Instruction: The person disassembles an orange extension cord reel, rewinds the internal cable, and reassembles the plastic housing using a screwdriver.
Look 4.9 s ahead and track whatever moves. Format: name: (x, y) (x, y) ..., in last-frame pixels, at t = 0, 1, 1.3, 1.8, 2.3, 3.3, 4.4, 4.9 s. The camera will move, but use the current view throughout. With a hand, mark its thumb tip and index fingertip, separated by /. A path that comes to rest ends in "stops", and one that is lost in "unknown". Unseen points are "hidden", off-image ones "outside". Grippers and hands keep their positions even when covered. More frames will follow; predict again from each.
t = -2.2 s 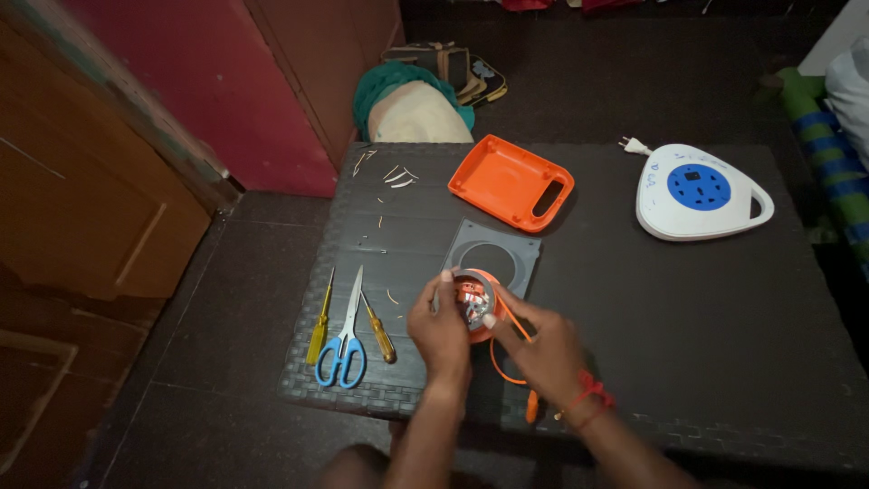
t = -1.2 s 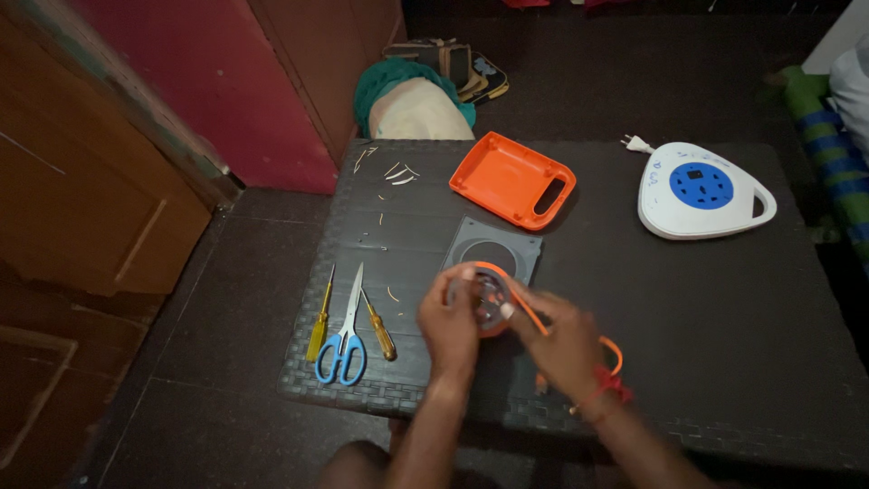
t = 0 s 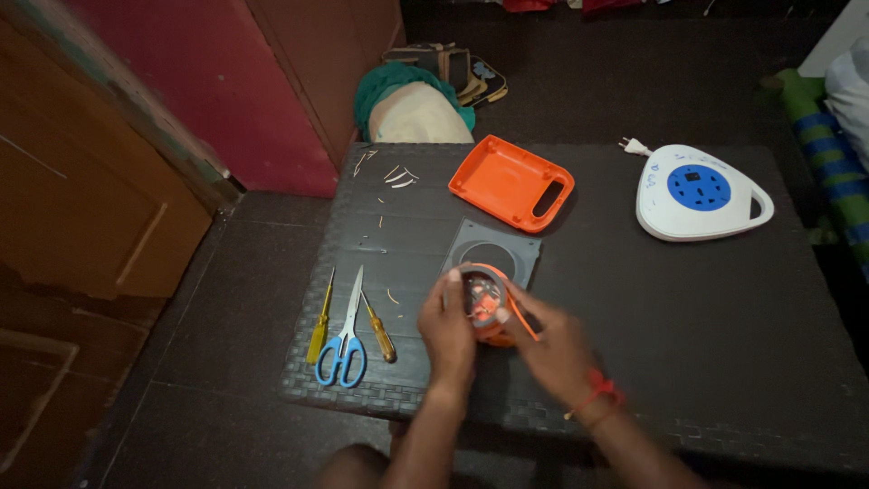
orange cable reel with cord: (483, 299) (490, 304) (458, 296) (490, 296) (499, 324) (487, 307) (558, 293) (590, 286)
grey plastic housing cover: (492, 255) (492, 255) (492, 255) (492, 255) (492, 255) (492, 255) (481, 280) (503, 294)
left hand: (452, 273)/(469, 266) (482, 275)/(483, 269) (422, 273)/(440, 278) (479, 279)/(461, 276) (495, 285)/(505, 280) (474, 275)/(472, 266) (493, 332)/(486, 309) (483, 338)/(470, 309)
right hand: (502, 314)/(508, 279) (513, 304)/(513, 282) (479, 338)/(485, 290) (506, 306)/(507, 271) (523, 297)/(513, 284) (519, 306)/(503, 271) (570, 299)/(576, 269) (602, 293)/(597, 270)

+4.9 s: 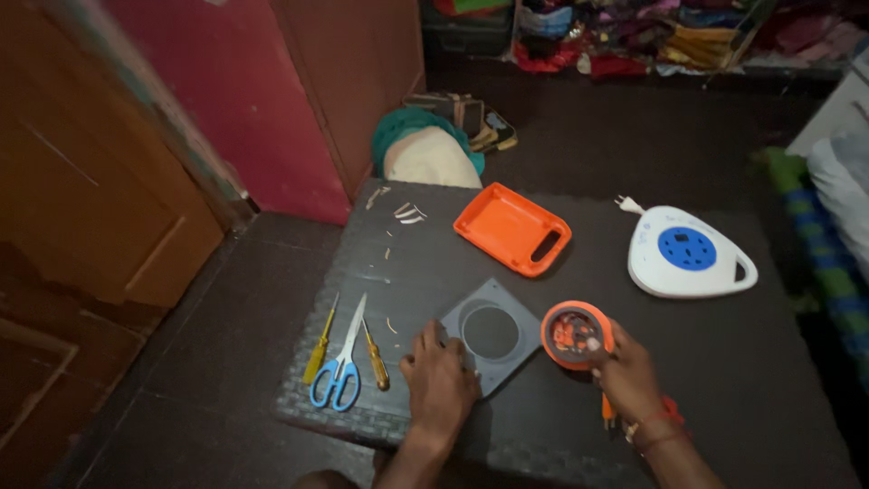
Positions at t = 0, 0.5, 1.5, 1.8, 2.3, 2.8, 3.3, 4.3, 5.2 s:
orange cable reel with cord: (577, 336) (620, 315) (705, 439) (636, 408) (619, 362) (588, 373) (571, 386) (585, 384) (587, 411)
grey plastic housing cover: (486, 336) (442, 354) stops
orange plastic housing shell: (512, 230) (508, 217) (629, 420) (613, 404) (588, 376) (562, 372) (550, 384) (568, 402) (521, 378)
left hand: (471, 378)/(461, 348) (543, 280)/(521, 245) (575, 443)/(577, 434) (540, 423)/(560, 392) (550, 393)/(544, 344) (507, 374)/(537, 339) (552, 374)/(549, 327) (545, 404)/(559, 352) (556, 407)/(546, 388)
right hand: (588, 344)/(585, 321) (613, 339)/(606, 318) (633, 378)/(634, 333) (598, 402)/(600, 374) (596, 378)/(617, 361) (587, 389)/(602, 356) (571, 403)/(575, 349) (616, 375)/(622, 357) (620, 369)/(638, 365)

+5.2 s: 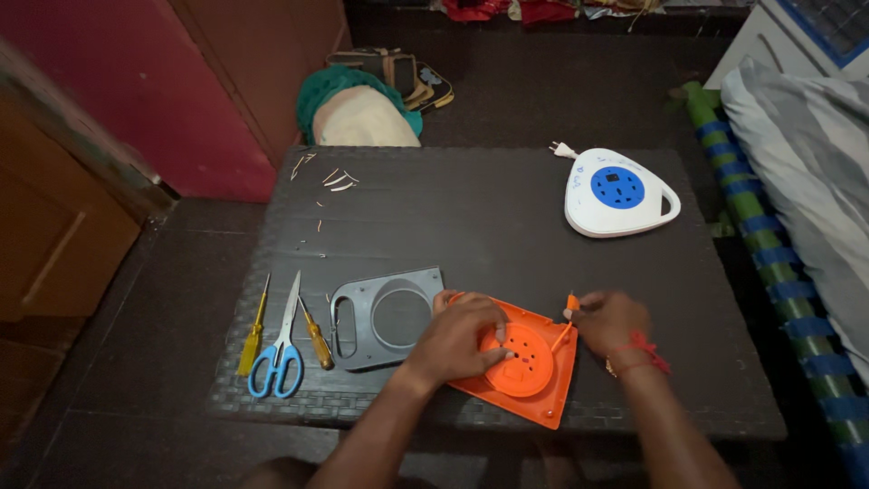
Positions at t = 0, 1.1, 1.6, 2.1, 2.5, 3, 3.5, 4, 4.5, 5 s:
orange cable reel with cord: (519, 360) (426, 320) stops
grey plastic housing cover: (390, 318) (401, 311) (409, 322) (391, 243) (495, 286) (484, 307) (473, 315) (466, 318) stops
left hand: (506, 357)/(496, 341) (406, 296)/(399, 260) (390, 294)/(397, 276) (360, 255)/(360, 239) (501, 330)/(506, 319) (426, 286)/(415, 260) (419, 295)/(412, 294) (406, 296)/(399, 287) stops
right hand: (566, 312)/(583, 306) (558, 320)/(562, 319) (580, 320)/(576, 323) (549, 277)/(543, 278) (556, 272)/(540, 273) (543, 297)/(542, 287) (508, 312)/(527, 283) (506, 308)/(524, 296) (506, 312)/(519, 296) (507, 312)/(528, 290)

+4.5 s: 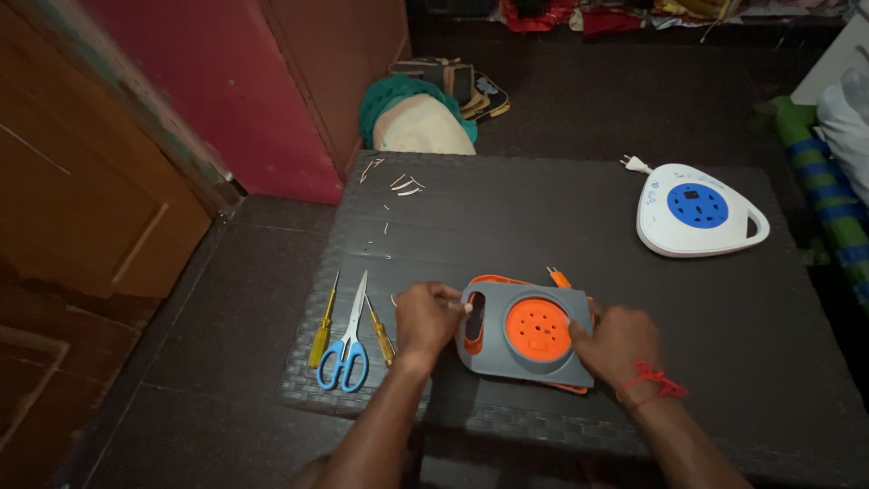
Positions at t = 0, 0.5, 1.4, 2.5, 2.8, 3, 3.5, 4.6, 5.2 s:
orange cable reel with cord: (538, 329) (538, 329) (538, 329) (538, 329) (538, 329) (538, 329) (561, 329) (532, 326) (550, 316)
left hand: (468, 305)/(458, 296) (467, 307)/(459, 300) (468, 304)/(467, 314) (480, 306)/(471, 291) (478, 308)/(471, 291) (476, 309)/(472, 292) (473, 311)/(468, 295) (473, 322)/(463, 296) (472, 311)/(471, 304)
right hand: (571, 327)/(584, 311) (571, 326)/(593, 305) (583, 322)/(584, 319) (581, 322)/(596, 303) (579, 321)/(596, 302) (574, 317)/(594, 308) (573, 311)/(587, 317) (572, 313)/(590, 308) (592, 301)/(578, 316)

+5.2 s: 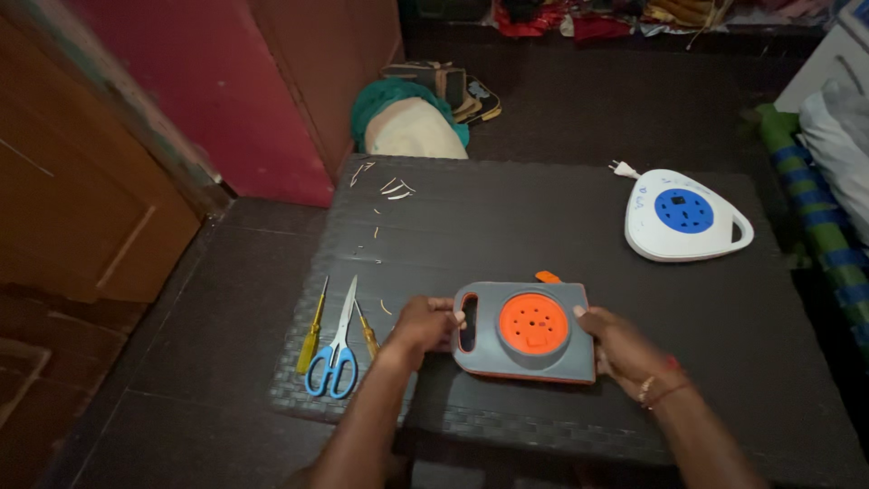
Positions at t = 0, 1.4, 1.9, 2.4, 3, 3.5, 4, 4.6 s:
small curved wire scrap: (384, 307) (384, 307) (384, 307) (384, 307) (384, 307) (384, 307) (389, 307) (400, 226)
left hand: (462, 316)/(462, 309) (457, 367)/(459, 359) (455, 364)/(470, 363) (417, 322)/(425, 314) (343, 310)/(347, 302) (388, 317)/(377, 310) (381, 314)/(375, 308) (381, 303)/(372, 300)
right hand: (581, 306)/(567, 320) (596, 381)/(580, 336) (619, 367)/(573, 319) (531, 319)/(515, 309) (378, 348)/(380, 330) (413, 330)/(417, 311) (413, 303)/(415, 300) (417, 218)/(417, 215)

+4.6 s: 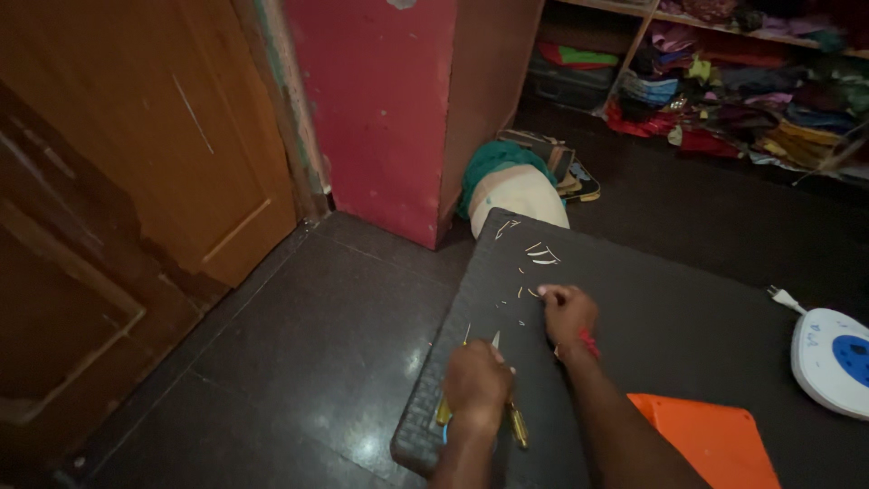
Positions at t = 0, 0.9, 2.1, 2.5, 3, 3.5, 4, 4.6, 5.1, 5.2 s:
amber-handled screwdriver: (516, 417) (516, 417) (516, 417) (516, 417) (516, 417) (516, 417) (528, 408) (556, 430) stops
left hand: (509, 371)/(499, 364) (516, 344)/(523, 343) (494, 353)/(494, 339) (507, 335)/(502, 337) (536, 366)/(542, 375) (462, 350)/(457, 351) (473, 368)/(477, 364) (458, 326)/(459, 321) (444, 363)/(449, 358) (435, 360)/(443, 360)
right hand: (548, 289)/(547, 285) (532, 327)/(529, 324) (503, 311)/(504, 303) (528, 320)/(526, 313) (551, 377)/(549, 366) (559, 396)/(544, 382) (524, 417)/(530, 411) (545, 429)/(560, 426) (460, 429)/(453, 399) (454, 431)/(443, 393)

